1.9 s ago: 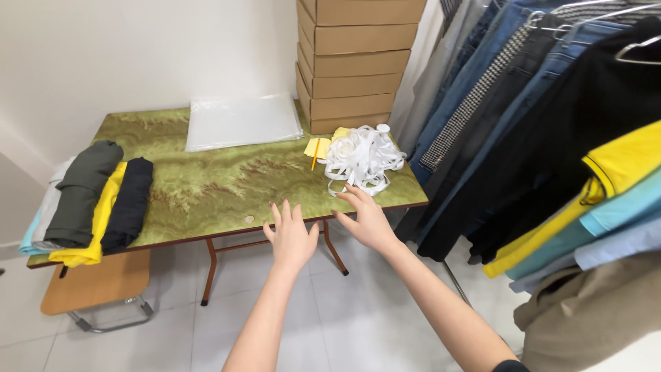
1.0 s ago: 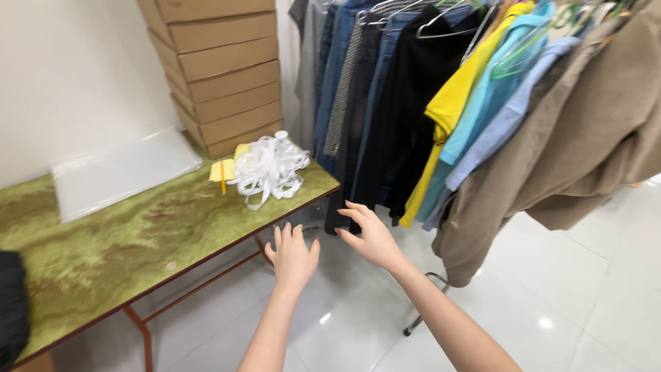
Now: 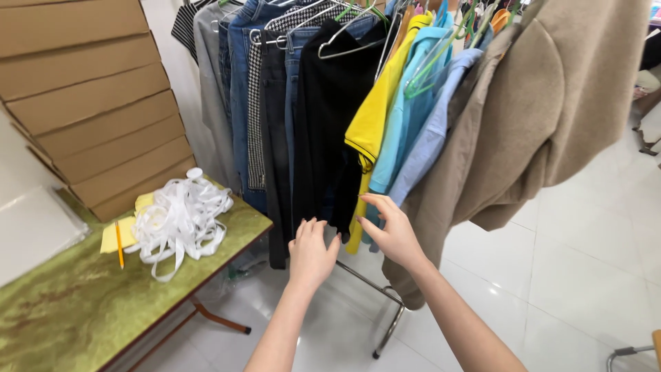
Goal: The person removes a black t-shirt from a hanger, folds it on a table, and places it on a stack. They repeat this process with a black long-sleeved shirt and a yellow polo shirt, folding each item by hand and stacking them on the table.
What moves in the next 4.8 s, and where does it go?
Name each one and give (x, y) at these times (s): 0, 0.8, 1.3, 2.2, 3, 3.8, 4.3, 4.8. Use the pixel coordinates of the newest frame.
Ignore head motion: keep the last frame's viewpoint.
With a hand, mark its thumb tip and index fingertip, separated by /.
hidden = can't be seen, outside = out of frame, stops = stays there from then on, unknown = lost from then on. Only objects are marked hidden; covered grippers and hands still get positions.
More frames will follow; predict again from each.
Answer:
yellow polo shirt: (372, 124) (372, 124) (372, 124) (390, 94) (388, 108) (370, 169) (363, 242) (356, 257)
silver wire hanger: hidden hidden hidden (389, 21) (396, 15) (390, 83) (369, 158) (346, 192)
left hand: (337, 234)/(324, 222) (342, 134)/(337, 127) (372, 118)/(364, 108) (369, 117)/(365, 121) (348, 94)/(349, 101) (346, 115)/(347, 113) (355, 162)/(353, 142) (306, 182)/(314, 172)
right hand: (359, 218)/(360, 197) (375, 125)/(373, 117) (409, 91)/(407, 84) (389, 45)/(403, 43) (410, 35)/(410, 43) (390, 114)/(394, 128) (377, 189)/(393, 201) (375, 226)/(387, 238)

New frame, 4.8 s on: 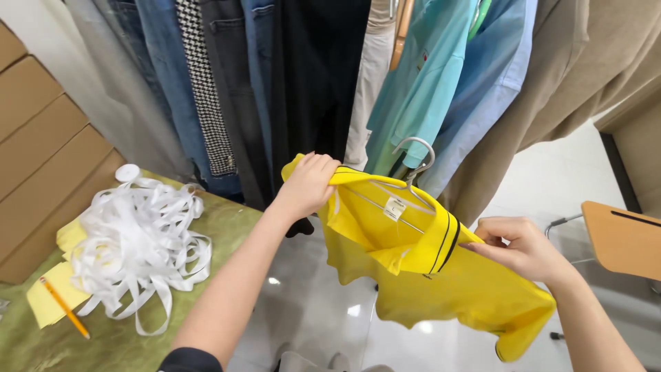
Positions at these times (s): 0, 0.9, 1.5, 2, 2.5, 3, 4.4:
yellow polo shirt: (418, 263) (342, 244) (346, 231) (360, 243) (357, 246) (345, 254) (326, 211)
silver wire hanger: (403, 196) (369, 187) (363, 188) (377, 184) (373, 188) (361, 137) (447, 57)
left hand: (331, 185)/(339, 168) (292, 178)/(291, 180) (266, 167)/(271, 166) (270, 138)/(278, 138) (269, 148)/(270, 158) (321, 172)/(319, 181) (325, 146)/(320, 157)
right hand: (469, 244)/(487, 256) (399, 205)/(383, 179) (382, 186)/(379, 201) (404, 192)/(403, 209) (407, 199)/(403, 210) (418, 151)/(403, 156) outside

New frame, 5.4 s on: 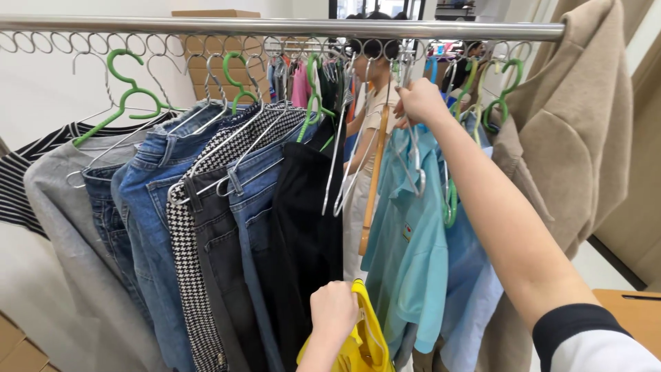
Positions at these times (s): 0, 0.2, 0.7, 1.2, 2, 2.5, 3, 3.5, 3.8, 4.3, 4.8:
yellow polo shirt: (364, 341) (365, 347) outside outside outside outside outside outside outside hidden hidden
silver wire hanger: (411, 150) (414, 158) (396, 206) hidden hidden hidden hidden hidden hidden hidden hidden
left hand: (354, 289)/(346, 297) (352, 290)/(344, 300) (331, 306)/(326, 312) (290, 353)/(288, 355) outside outside outside unknown
right hand: (397, 88)/(397, 115) (398, 92)/(404, 114) (429, 343)/(414, 334) outside (371, 345)/(372, 351) outside outside outside outside outside unknown

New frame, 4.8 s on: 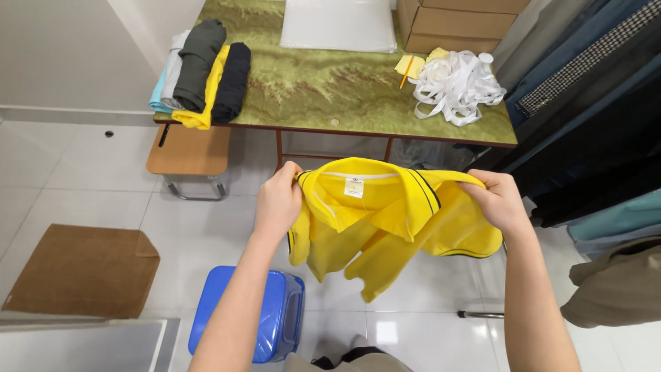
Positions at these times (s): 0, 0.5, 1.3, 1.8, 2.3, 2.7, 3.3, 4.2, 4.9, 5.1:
yellow polo shirt: (382, 227) (365, 174) (349, 24) (350, 17) (342, 49) (336, 53) (335, 79) (332, 69) (333, 58) (334, 70)
left hand: (293, 184)/(300, 178) (286, 114)/(289, 109) outside outside (308, 19)/(310, 12) (308, 58)/(306, 54) (316, 54)/(310, 58) (310, 51)/(302, 51) (308, 35)/(301, 20) (309, 49)/(306, 37)
right hand: (461, 185)/(462, 197) (449, 109)/(445, 112) outside outside (374, 9)/(372, 13) (357, 38)/(355, 40) (354, 50)/(363, 52) (345, 44)/(359, 46) (347, 38)/(354, 25) (345, 45)/(346, 33)

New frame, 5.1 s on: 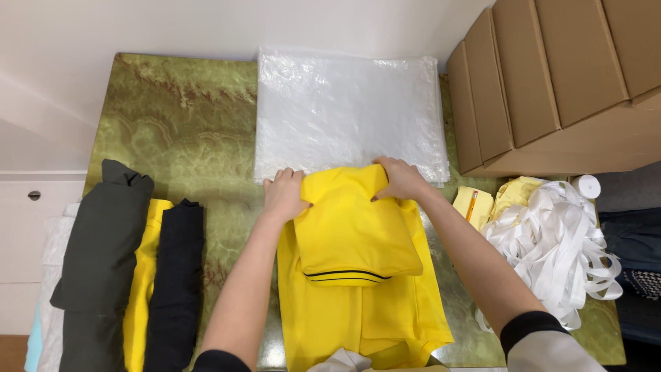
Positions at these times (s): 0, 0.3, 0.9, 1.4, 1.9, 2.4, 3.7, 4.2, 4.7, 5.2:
yellow polo shirt: (356, 258) (355, 257) (349, 267) (350, 267) (349, 256) (351, 257) (345, 249) (347, 249) (347, 257) (347, 283)
left hand: (308, 205)/(301, 174) (302, 198)/(302, 187) (307, 240)/(305, 227) (316, 225)/(313, 195) (311, 211)/(316, 194) (327, 250)/(315, 237) (323, 264)/(317, 243) (325, 254)/(317, 235) (321, 261)/(324, 241) (327, 307)/(326, 282)
right hand: (374, 201)/(374, 163) (378, 196)/(377, 179) (387, 232)/(389, 210) (368, 222)/(367, 190) (373, 207)/(375, 190) (379, 245)/(384, 226) (371, 257)/(376, 234) (368, 252)/(367, 214) (371, 266)/(371, 242) (365, 301)/(367, 267)

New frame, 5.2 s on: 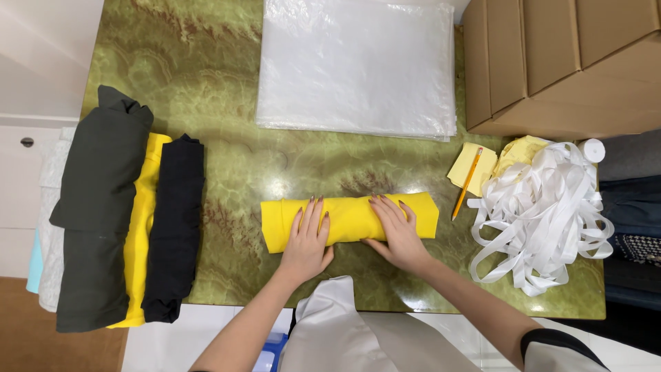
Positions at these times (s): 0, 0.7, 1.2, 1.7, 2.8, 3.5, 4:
yellow polo shirt: (349, 220) (342, 216) (328, 208) (302, 223) (119, 235) stops
left hand: (328, 242)/(328, 217) (327, 229)/(314, 196) (316, 239)/(291, 211) (293, 255)/(269, 237) (149, 262)/(80, 254) (147, 248)/(72, 246) (151, 251)/(72, 248)
right hand: (365, 239)/(370, 206) (361, 227)/(352, 193) (357, 216)/(340, 177) (324, 215)/(313, 194) (130, 227)/(93, 195) (110, 224)/(94, 190) (121, 230)/(104, 192)

